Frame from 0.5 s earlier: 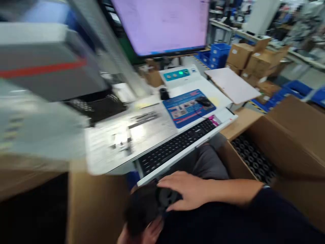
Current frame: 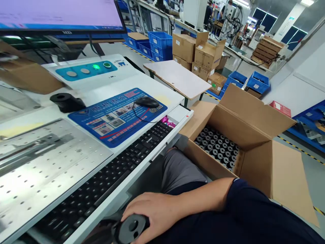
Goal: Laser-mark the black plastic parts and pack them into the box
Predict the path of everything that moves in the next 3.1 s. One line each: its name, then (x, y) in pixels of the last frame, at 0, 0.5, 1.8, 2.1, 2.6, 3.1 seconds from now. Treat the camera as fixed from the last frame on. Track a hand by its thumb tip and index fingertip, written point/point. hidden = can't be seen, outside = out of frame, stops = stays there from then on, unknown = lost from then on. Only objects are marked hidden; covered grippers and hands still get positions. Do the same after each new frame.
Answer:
black plastic flanged part: (131, 229) (43, 194) outside outside outside outside
right hand: outside/(120, 225) (73, 192)/(57, 173) (4, 202)/(12, 170) outside/(16, 169) (107, 212)/(89, 209) (103, 209)/(82, 207)

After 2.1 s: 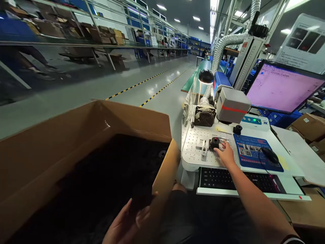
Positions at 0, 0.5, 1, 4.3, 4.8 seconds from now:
black plastic flanged part: (215, 143) (216, 142) (216, 142) outside hidden
right hand: (216, 148)/(223, 141) (230, 191)/(227, 180) (229, 187)/(226, 176) outside unknown

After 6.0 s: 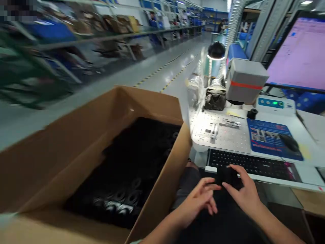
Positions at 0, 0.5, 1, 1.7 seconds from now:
black plastic flanged part: (227, 177) (230, 129) (224, 127) (228, 129)
right hand: (228, 182)/(231, 168) (227, 132)/(230, 123) (221, 128)/(227, 122) (223, 133)/(231, 128)

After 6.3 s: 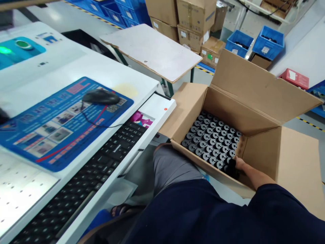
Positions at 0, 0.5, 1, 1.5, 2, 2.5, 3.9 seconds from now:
right hand: (231, 159)/(233, 156) (182, 173)/(181, 162) outside outside outside outside (67, 241)/(38, 242)

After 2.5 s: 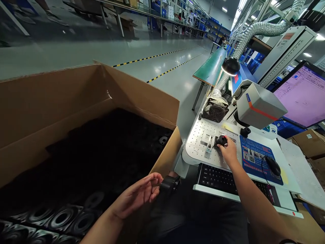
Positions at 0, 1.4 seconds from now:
right hand: (219, 144)/(224, 136) (229, 194)/(228, 180)

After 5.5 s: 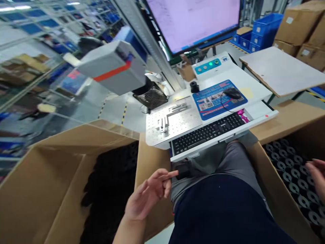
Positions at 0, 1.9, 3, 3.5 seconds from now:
black plastic flanged part: (183, 170) (164, 119) (166, 118) (166, 116)
black plastic flanged part: hidden (99, 201) hidden (93, 213)
left hand: (145, 182)/(165, 175) (94, 197)/(97, 195) unknown
right hand: (309, 165)/(312, 160) (165, 122)/(166, 113) (172, 123)/(174, 114) (198, 149)/(191, 143)

